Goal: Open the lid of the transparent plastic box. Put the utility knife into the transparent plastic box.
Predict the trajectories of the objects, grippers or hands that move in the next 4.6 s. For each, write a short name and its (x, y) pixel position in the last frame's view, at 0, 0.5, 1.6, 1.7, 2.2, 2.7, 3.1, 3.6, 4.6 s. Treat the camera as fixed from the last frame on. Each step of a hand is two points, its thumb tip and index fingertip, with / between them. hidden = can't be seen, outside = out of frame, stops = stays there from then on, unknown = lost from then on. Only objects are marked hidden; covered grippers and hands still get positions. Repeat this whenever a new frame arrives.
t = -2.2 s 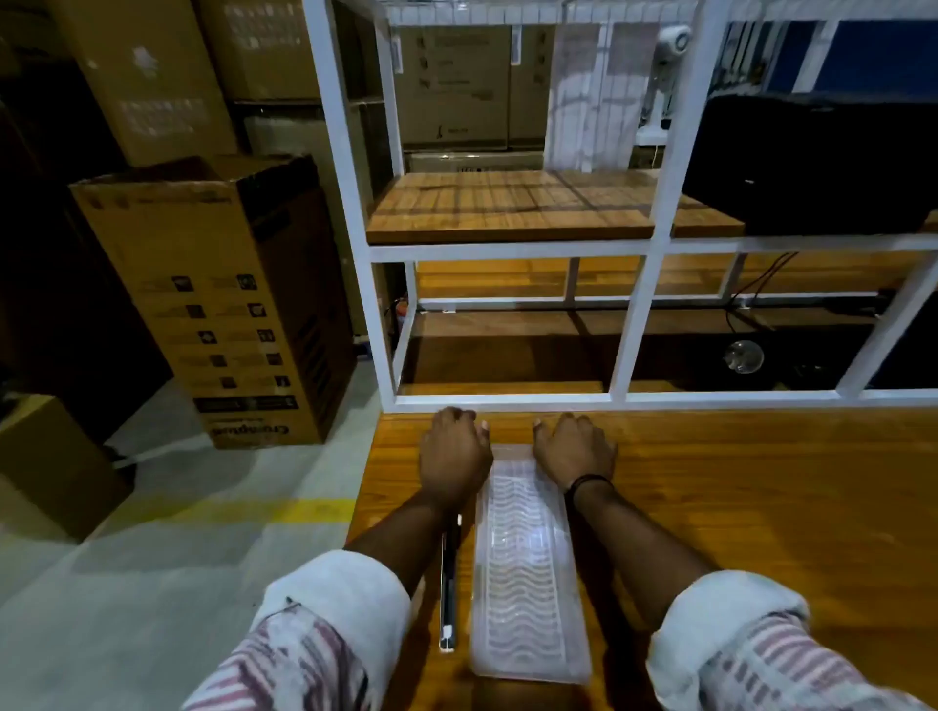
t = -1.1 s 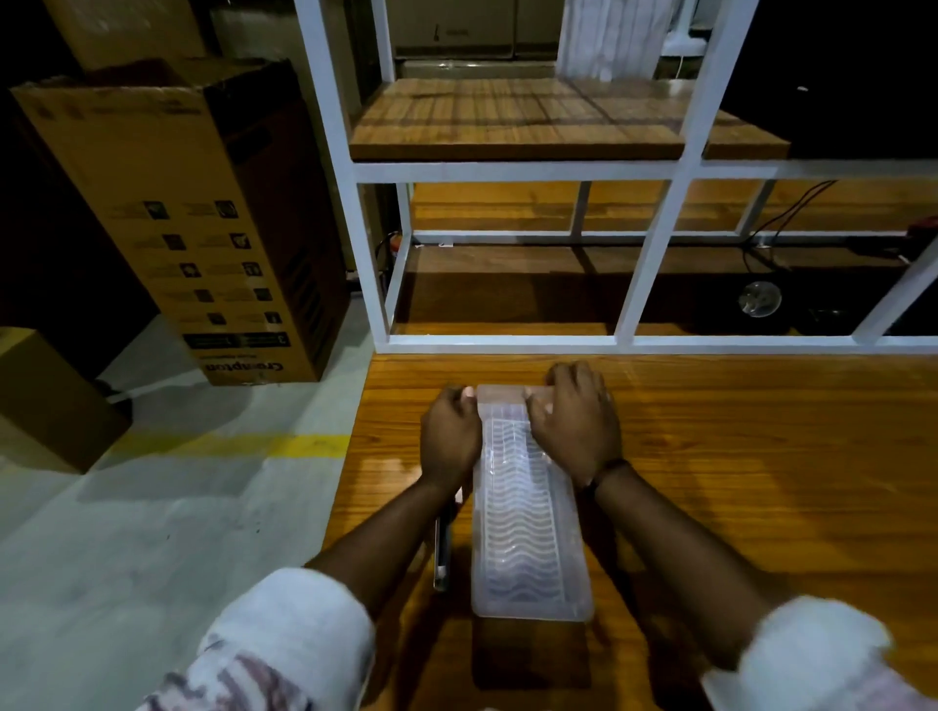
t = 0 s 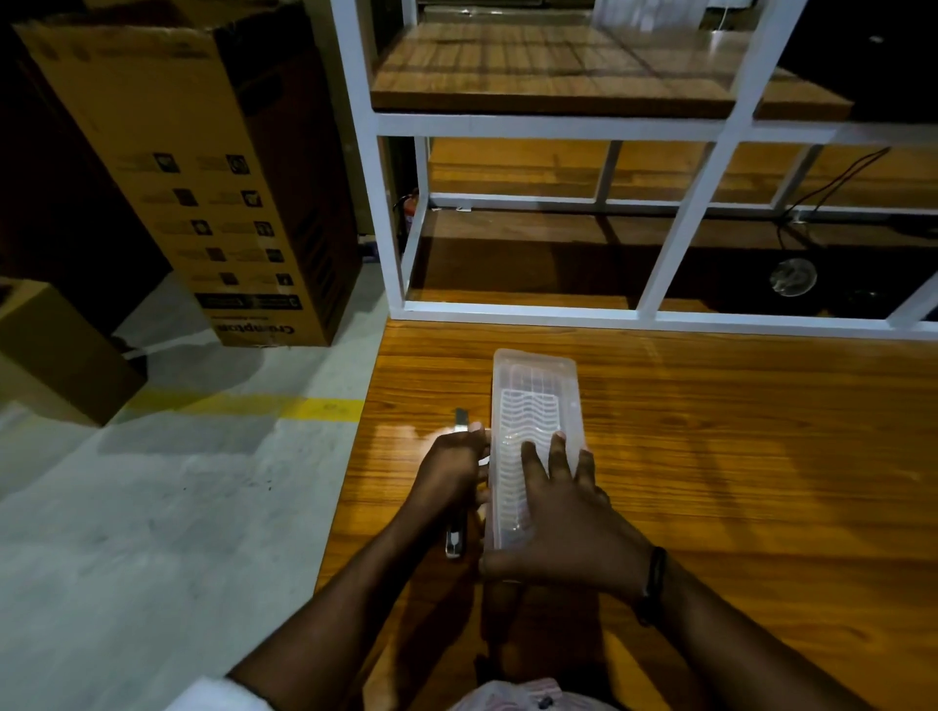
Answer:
transparent plastic lid: (536, 444) (619, 454) (649, 469) (649, 469) (658, 469) stops
silver and black utility knife: (457, 481) (457, 481) (458, 475) (458, 476) (460, 472) (471, 436) (527, 432) (539, 425) (541, 428)
left hand: (484, 429)/(513, 447) (500, 451)/(520, 443) (465, 482)/(451, 478) (470, 488)/(444, 481) (464, 486)/(438, 485) (482, 446)/(468, 457) (539, 463)/(516, 446) (540, 526)/(538, 403) (549, 514)/(539, 400)
right hand: (475, 565)/(528, 433) (622, 473)/(638, 396) (627, 449)/(634, 409) (607, 443)/(613, 402) (566, 453)/(565, 422) (551, 439)/(544, 424) (538, 410)/(527, 414) (545, 403)/(535, 394) (541, 440)/(536, 409)

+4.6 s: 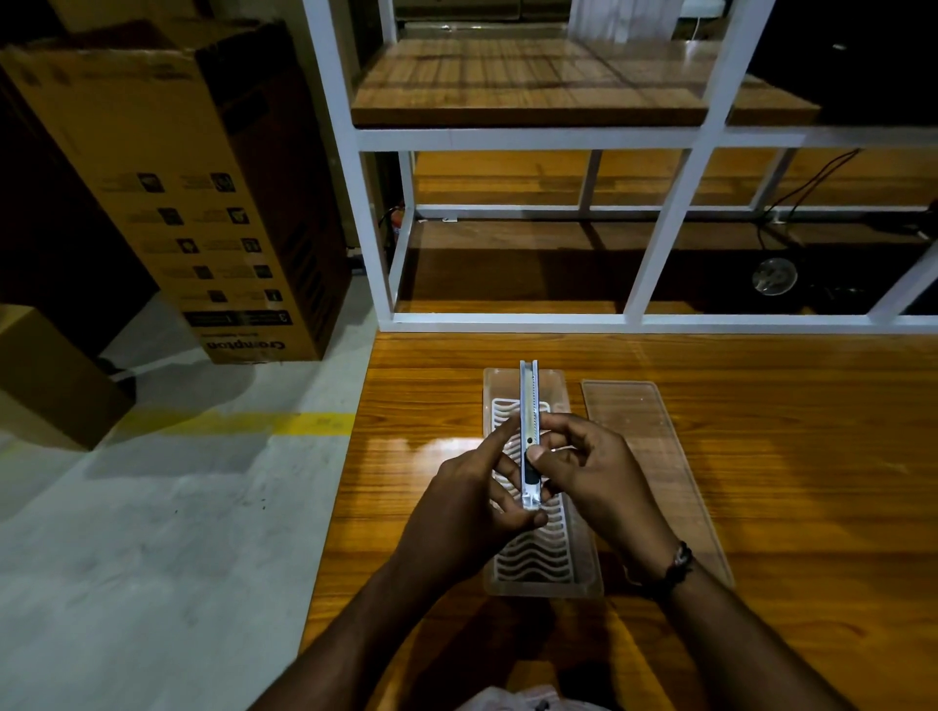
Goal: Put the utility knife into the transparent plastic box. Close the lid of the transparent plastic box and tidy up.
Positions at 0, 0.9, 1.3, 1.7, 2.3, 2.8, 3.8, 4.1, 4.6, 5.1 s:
transparent plastic lid: (651, 474) (651, 474) (651, 474) (651, 474) (642, 472) (644, 472) (636, 465) (613, 440) (547, 434) (522, 434)
silver and black utility knife: (531, 437) (521, 467) (523, 471) (514, 474) stops
left hand: (543, 522)/(528, 408) (487, 477)/(481, 466) (487, 477)/(482, 464) (485, 478)/(481, 466) (481, 479)/(474, 467) (479, 477)/(473, 467) (487, 464)/(469, 429) (562, 460)/(554, 421) (549, 430)/(558, 417) (490, 424)/(500, 408)
right hand: (532, 449)/(525, 418) (515, 489)/(517, 470) (527, 476)/(520, 461) (606, 470)/(632, 445) (617, 500)/(689, 463) (617, 497)/(686, 464) (638, 448)/(631, 424) (616, 427)/(606, 394) (544, 440)/(539, 401) (561, 471)/(565, 420)

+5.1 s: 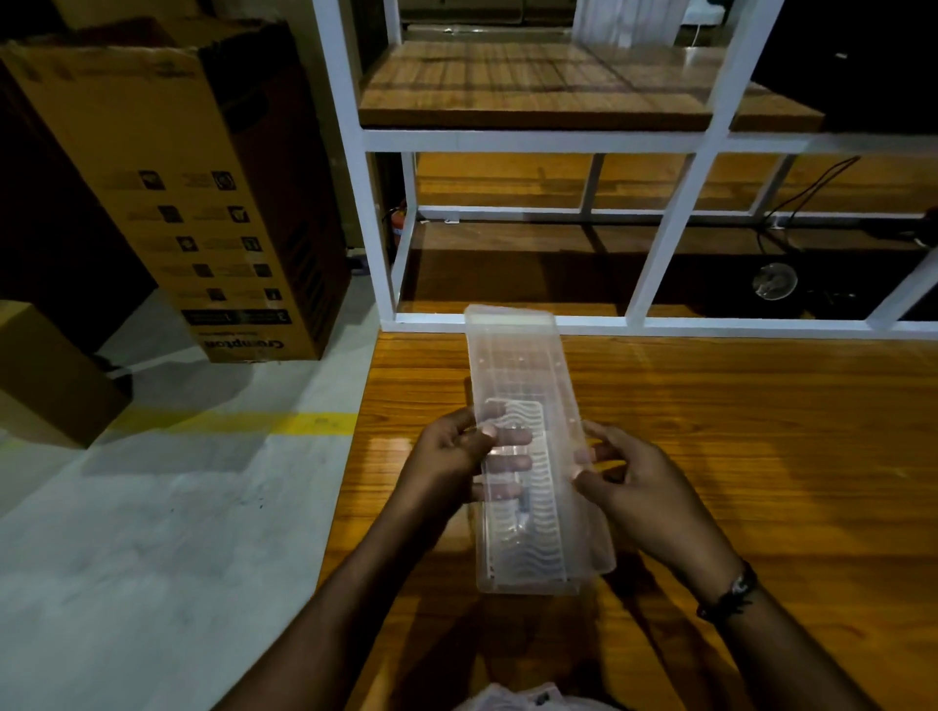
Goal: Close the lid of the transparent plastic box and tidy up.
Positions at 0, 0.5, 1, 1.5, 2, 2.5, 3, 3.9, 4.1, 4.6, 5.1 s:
transparent plastic lid: (532, 432) (523, 465) (524, 459) stops
left hand: (496, 423)/(506, 407) (487, 482)/(482, 429) (480, 491)/(470, 455) (483, 559)/(460, 475) (468, 482)/(466, 459) (477, 463)/(488, 392) (492, 400)/(486, 388) (490, 375)/(490, 353) stops
right hand: (567, 471)/(571, 420) (564, 496)/(570, 461) (566, 485)/(569, 489) (557, 558)/(564, 490) (567, 498)/(565, 469) (554, 459)/(551, 400) (537, 411)/(541, 385) (532, 394)/(539, 367) (508, 417)/(523, 384) (466, 485)/(516, 424) (491, 478)/(518, 433)

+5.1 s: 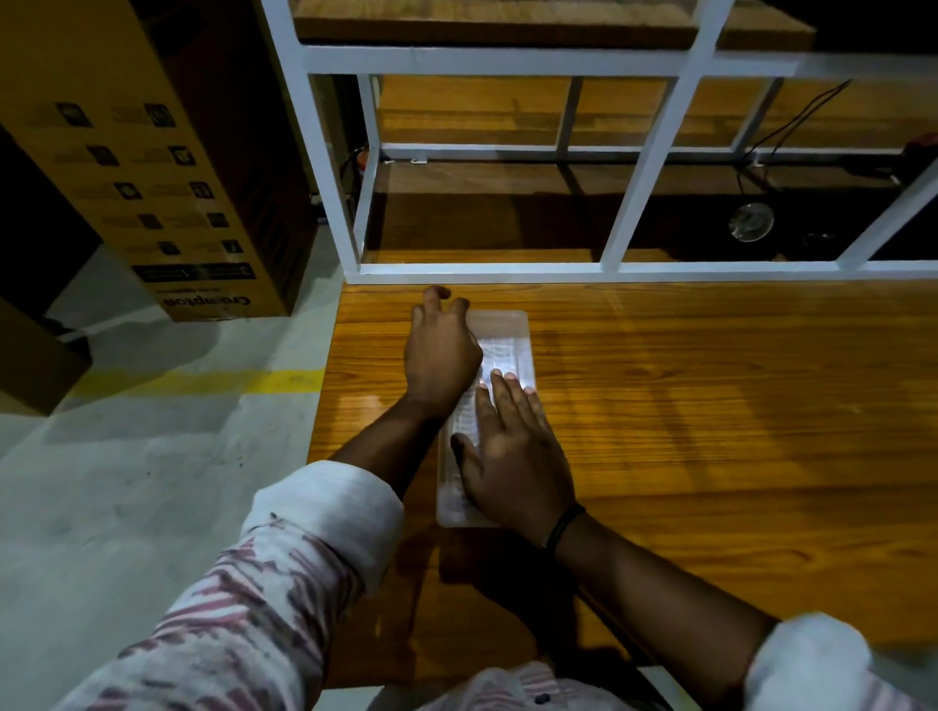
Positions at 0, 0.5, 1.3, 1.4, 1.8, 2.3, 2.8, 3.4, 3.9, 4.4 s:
left hand: (460, 327)/(461, 304) (461, 321)/(460, 302) (453, 356)/(444, 356) (453, 378)/(450, 381) (453, 377)/(453, 403) (453, 377)/(461, 412) (458, 378)/(475, 415) (464, 395)/(456, 341) (467, 354)/(456, 334) (477, 358)/(469, 313)
right hand: (459, 433)/(487, 386) (479, 434)/(479, 402) (502, 404)/(507, 362) (498, 406)/(504, 364) (521, 387)/(539, 357) (521, 385)/(551, 357) (514, 390)/(542, 378) (504, 399)/(510, 358) (486, 382)/(501, 354) (481, 362)/(498, 330)

